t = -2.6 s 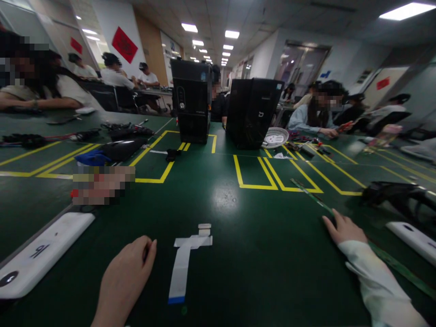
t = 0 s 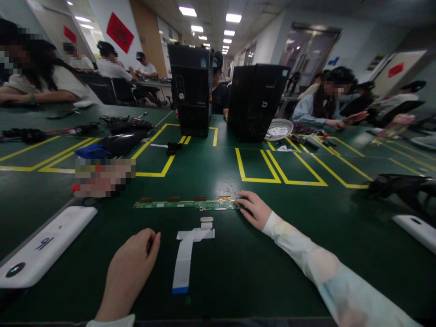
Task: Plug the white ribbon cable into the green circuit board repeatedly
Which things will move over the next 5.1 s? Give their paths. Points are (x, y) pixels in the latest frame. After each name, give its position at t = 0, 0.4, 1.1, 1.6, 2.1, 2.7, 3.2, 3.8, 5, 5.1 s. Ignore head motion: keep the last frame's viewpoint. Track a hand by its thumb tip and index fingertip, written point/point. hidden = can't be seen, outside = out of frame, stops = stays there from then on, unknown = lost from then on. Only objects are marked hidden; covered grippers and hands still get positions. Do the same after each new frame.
white ribbon cable: (185, 249) (185, 249) (197, 234) (193, 229) (206, 239) stops
left hand: (160, 237)/(153, 248) (161, 236)/(153, 248) (203, 249)/(211, 230) (220, 243)/(226, 228) (224, 234)/(231, 221) (230, 245)/(229, 221) (230, 242)/(229, 219) (230, 240)/(230, 219) (147, 245)/(147, 225) (139, 245)/(137, 225)
right hand: (242, 210)/(234, 202) (242, 215)/(232, 207) (242, 219)/(233, 208) stops

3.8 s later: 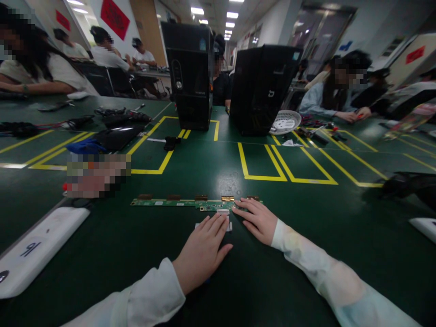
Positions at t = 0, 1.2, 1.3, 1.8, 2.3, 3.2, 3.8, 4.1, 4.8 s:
white ribbon cable: (203, 235) (203, 238) (203, 238) (204, 238) (220, 244) (337, 246) (343, 210) (343, 208) (327, 214)
long green circuit board: (196, 203) (196, 202) (196, 202) (197, 204) (213, 210) (353, 231) (377, 216) (378, 216) (380, 217)
left hand: (231, 245)/(232, 221) (143, 249)/(143, 227) (134, 249)/(133, 226) (133, 239)/(127, 227) (133, 245)/(136, 231) (139, 244)/(143, 232) stops
right hand: (245, 221)/(233, 210) (243, 220)/(232, 209) (244, 220)/(233, 209) (230, 236)/(220, 218) (247, 246)/(236, 226) (375, 274)/(359, 251) (365, 227)/(367, 222) (364, 224)/(366, 222) (346, 223)/(344, 216)

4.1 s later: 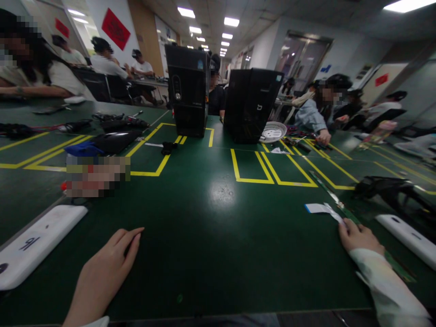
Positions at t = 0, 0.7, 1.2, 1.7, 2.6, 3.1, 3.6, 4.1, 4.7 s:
white ribbon cable: (322, 208) (309, 213) (231, 211) (166, 244) (166, 249) stops
long green circuit board: (345, 211) (343, 209) (343, 209) (343, 209) (343, 209) (343, 209) (339, 205) (331, 207) (316, 214)
right hand: (339, 221)/(342, 220) (324, 220)/(323, 215) (248, 214)/(243, 202) (186, 243)/(183, 222) (219, 282)/(206, 241) (313, 198)/(324, 193) (323, 202)/(335, 204) (324, 215)/(329, 212) (316, 230)/(315, 218)

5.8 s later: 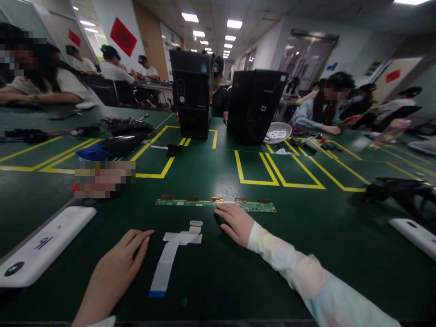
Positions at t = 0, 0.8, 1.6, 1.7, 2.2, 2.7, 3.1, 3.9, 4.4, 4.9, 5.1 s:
white ribbon cable: (170, 251) (170, 251) (170, 251) (172, 249) (190, 229) (201, 226) stops
long green circuit board: (215, 204) (209, 204) (200, 203) (200, 203) (201, 202) stops
left hand: (148, 242)/(151, 233) (148, 242)/(151, 234) (160, 242)/(166, 232) (173, 247)/(181, 233) (213, 261)/(218, 232) (232, 241)/(228, 221) stops
right hand: (222, 226)/(215, 212) (250, 225)/(243, 212) (234, 219)/(229, 207) (234, 220)/(229, 207) (234, 221)/(229, 207) stops

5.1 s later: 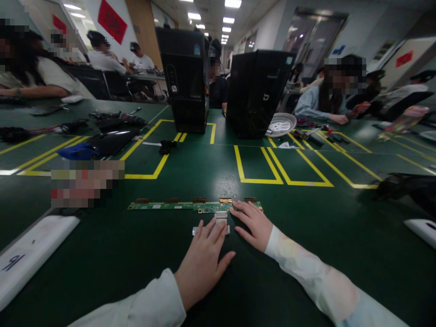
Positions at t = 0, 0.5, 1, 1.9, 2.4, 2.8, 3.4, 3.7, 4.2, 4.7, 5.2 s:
white ribbon cable: (198, 233) (198, 234) (199, 234) (198, 232) (204, 246) (203, 246) (227, 257) (273, 266) (312, 237) (339, 218) (343, 211)
long green circuit board: (195, 206) (195, 206) (195, 206) (195, 207) (195, 209) (194, 209) (214, 219) (264, 226) (323, 225) (375, 223) (379, 219)
left hand: (233, 252)/(230, 228) (232, 251)/(230, 228) (232, 250)/(231, 227) (230, 246)/(230, 225) (200, 239)/(203, 215) (140, 260)/(139, 239) (148, 249)/(147, 230) stops
right hand: (237, 227)/(229, 211) (238, 227)/(230, 211) (237, 227)/(230, 211) (238, 229)/(230, 211) (236, 229)/(229, 210) (231, 235)/(221, 221) (246, 250)/(237, 230) (298, 270)/(286, 246) unknown

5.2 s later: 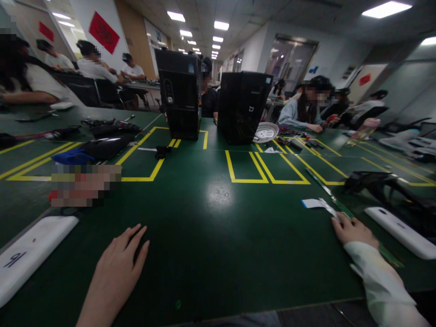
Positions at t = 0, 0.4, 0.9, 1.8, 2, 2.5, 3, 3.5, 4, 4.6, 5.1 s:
white ribbon cable: (318, 203) (319, 209) (253, 204) (166, 258) stops
long green circuit board: (341, 205) (338, 204) (338, 204) (338, 204) (338, 204) (338, 204) (335, 200) (310, 205) (261, 207) (195, 205) (195, 205)
right hand: (332, 215)/(338, 214) (333, 218)/(335, 216) (269, 209)/(264, 201) (193, 254)/(184, 236) (192, 255)/(183, 238) (276, 187)/(282, 179) (322, 197)/(332, 198) (308, 216)/(309, 206) (267, 227)/(263, 210) (199, 226)/(199, 209) (231, 216)/(224, 205)

